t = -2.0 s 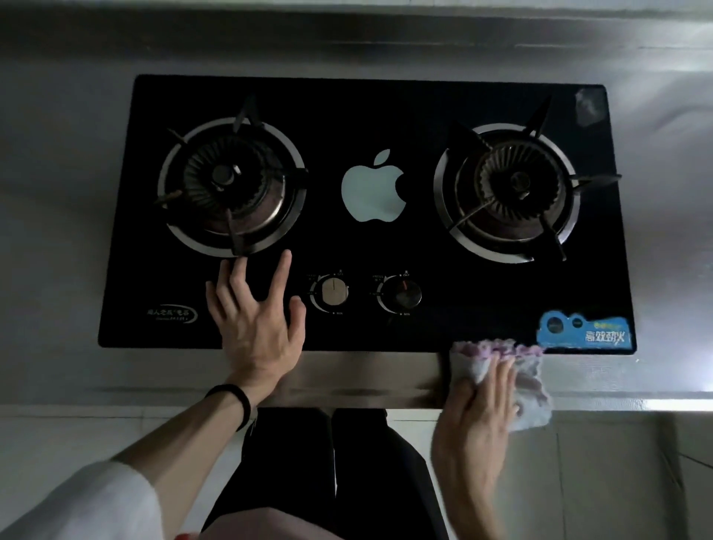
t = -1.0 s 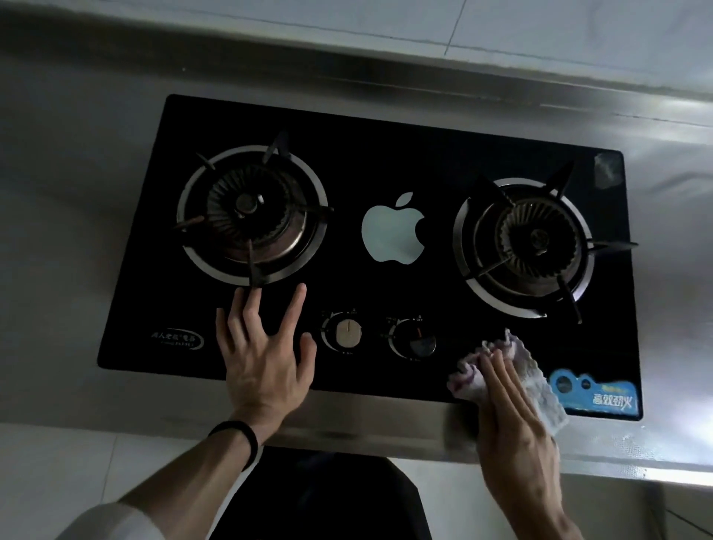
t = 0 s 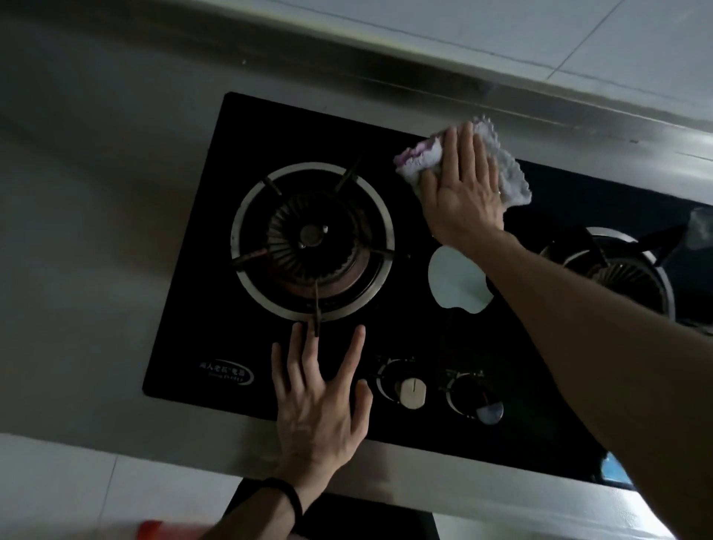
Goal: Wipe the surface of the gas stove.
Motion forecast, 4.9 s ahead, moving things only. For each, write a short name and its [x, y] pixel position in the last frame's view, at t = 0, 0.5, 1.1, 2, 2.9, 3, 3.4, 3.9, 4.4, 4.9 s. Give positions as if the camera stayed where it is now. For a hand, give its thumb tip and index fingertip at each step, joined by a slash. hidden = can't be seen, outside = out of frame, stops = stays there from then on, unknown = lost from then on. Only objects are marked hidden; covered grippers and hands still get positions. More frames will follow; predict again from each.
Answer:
grey cloth with pink trim: [463, 169] [470, 234] [418, 145] [608, 168] [707, 231] [709, 241] outside [669, 439] [557, 437] [553, 487]
black metal burner grate: [619, 278] [619, 278] [619, 278] [619, 278] [619, 278] [619, 278] [636, 310] [624, 307] stops
left hand: [359, 379]/[353, 327] [417, 395]/[415, 347] [455, 358]/[472, 269] [457, 362]/[485, 267] [466, 371]/[495, 265] [463, 375]/[488, 266] [459, 375]/[485, 273] [466, 369]/[492, 270] [455, 367]/[483, 271] [601, 444]/[575, 385]
right hand: [429, 172]/[455, 134] [435, 246]/[454, 199] [393, 159]/[382, 116] [586, 184]/[581, 145] [675, 249]/[671, 215] [679, 260]/[675, 225] [692, 351]/[701, 315] [629, 462]/[632, 424] [519, 472]/[532, 423] [491, 497]/[527, 454]

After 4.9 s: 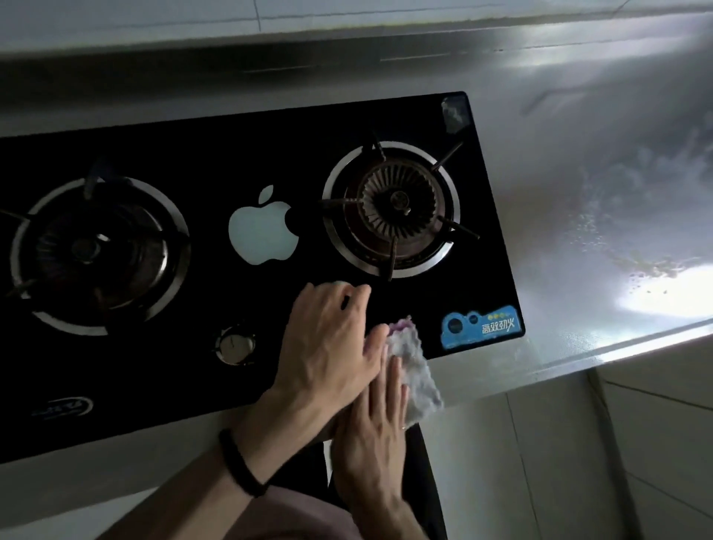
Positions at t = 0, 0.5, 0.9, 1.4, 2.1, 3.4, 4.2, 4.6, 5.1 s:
grey cloth with pink trim: [399, 373] [501, 358] [570, 317] [566, 330] [562, 302] [632, 276] [562, 292] [546, 163] [513, 78]
left hand: [387, 318]/[368, 281] [443, 347]/[421, 295] [499, 332]/[481, 278] [512, 308]/[492, 245] [507, 326]/[499, 250] [496, 328]/[499, 247] [515, 311]/[495, 248] [514, 195]/[484, 162] [498, 208]/[473, 161]
right hand: [351, 405]/[373, 356] [438, 379]/[477, 353] [544, 326]/[566, 292] [540, 358]/[548, 315] [533, 331]/[540, 287] [598, 300]/[603, 260] [535, 329]/[530, 287] [515, 203]/[504, 169] [488, 102]/[479, 67]

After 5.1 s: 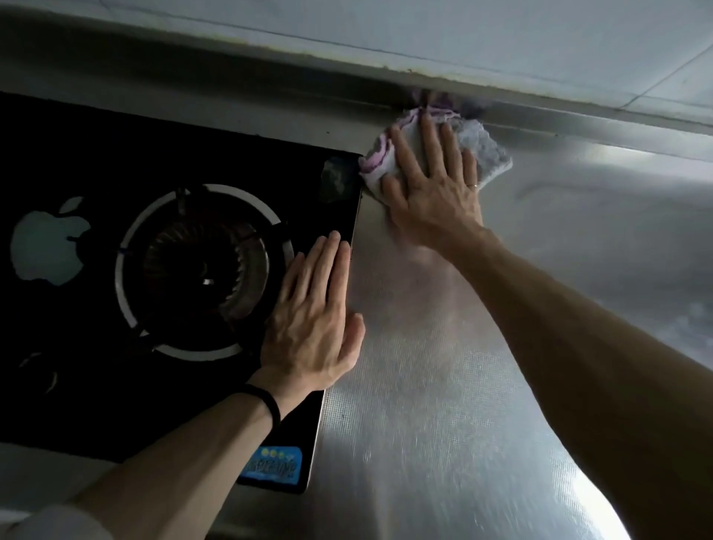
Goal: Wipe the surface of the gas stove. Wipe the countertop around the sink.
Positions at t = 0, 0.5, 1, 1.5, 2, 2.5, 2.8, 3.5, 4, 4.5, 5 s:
grey cloth with pink trim: [435, 156] [608, 207] [481, 436] [553, 199] [448, 486] outside outside [675, 370] [659, 270] [629, 266] outside
left hand: [353, 313]/[337, 244] [350, 314]/[337, 244] [351, 314]/[337, 243] [351, 312]/[338, 242] [352, 314]/[341, 243] [375, 322]/[366, 249] [510, 356]/[514, 289] [508, 352]/[518, 294] stops
right hand: [388, 176]/[398, 129] [560, 201]/[595, 164] [424, 460]/[460, 402] [501, 195]/[538, 158] [392, 498]/[432, 444] outside/[685, 505] [559, 531]/[600, 497] [618, 372]/[646, 329] [600, 277]/[622, 235] [574, 281]/[584, 235] outside

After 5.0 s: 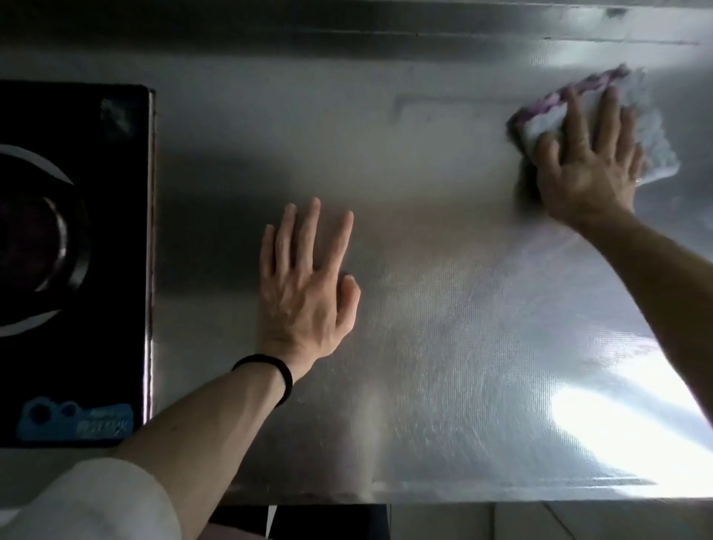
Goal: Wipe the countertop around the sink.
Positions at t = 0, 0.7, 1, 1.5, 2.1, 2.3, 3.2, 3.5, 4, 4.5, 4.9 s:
grey cloth with pink trim: [596, 129] [427, 378] [622, 438] [410, 425] [667, 439] [654, 411] [588, 361] [620, 164] outside [648, 174] outside
left hand: [343, 274]/[340, 214] [339, 274]/[340, 212] [341, 275]/[340, 214] [341, 276]/[340, 215] [446, 262]/[432, 200] [514, 244]/[504, 185] [501, 244]/[503, 184] stops
right hand: [544, 140]/[570, 97] [370, 385]/[408, 341] [579, 421]/[623, 387] [354, 421]/[400, 381] [615, 444]/[638, 401] [595, 420]/[621, 371] [546, 407]/[540, 348] [567, 198]/[571, 143] outside [591, 194]/[636, 139] outside

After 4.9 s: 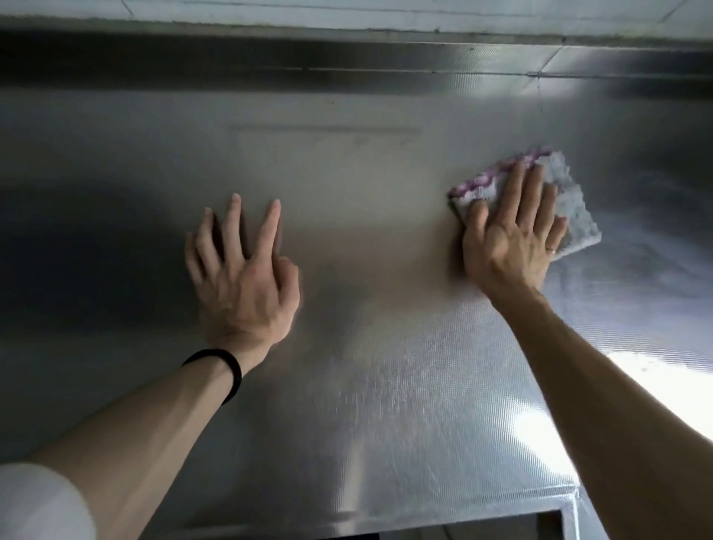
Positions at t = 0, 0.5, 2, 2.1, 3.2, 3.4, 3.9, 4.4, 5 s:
grey cloth with pink trim: [526, 208] [378, 386] [581, 457] [575, 456] [555, 441] [540, 326] [531, 123] [687, 148] [638, 195]
left hand: [276, 261]/[266, 205] [279, 264]/[268, 206] [441, 282]/[425, 223] [442, 286]/[426, 226] [436, 282]/[421, 225] stops
right hand: [482, 205]/[527, 170] [322, 387]/[375, 350] [519, 446]/[568, 413] [518, 447]/[561, 415] [511, 440]/[515, 414] [498, 357]/[510, 304] [491, 139]/[505, 89] [644, 149]/[670, 116] [595, 212]/[614, 167]

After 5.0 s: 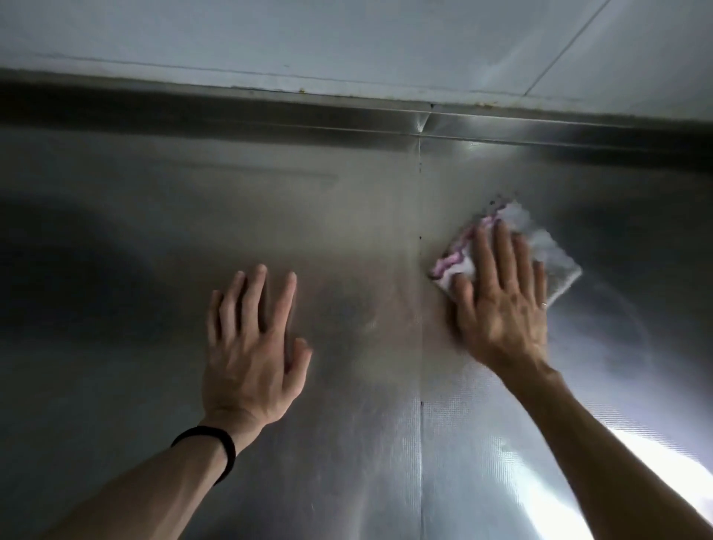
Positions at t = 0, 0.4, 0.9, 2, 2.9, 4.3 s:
grey cloth with pink trim: [505, 262] [515, 278] [571, 336] [469, 511] outside [531, 357]
left hand: [294, 337]/[282, 274] [292, 336]/[280, 275] [292, 335]/[281, 274] [303, 351]/[295, 289] [439, 359]/[440, 301] [435, 365]/[434, 301]
right hand: [463, 276]/[487, 231] [474, 283]/[509, 243] [528, 346]/[559, 304] [416, 513]/[467, 473] outside [478, 377]/[503, 326]

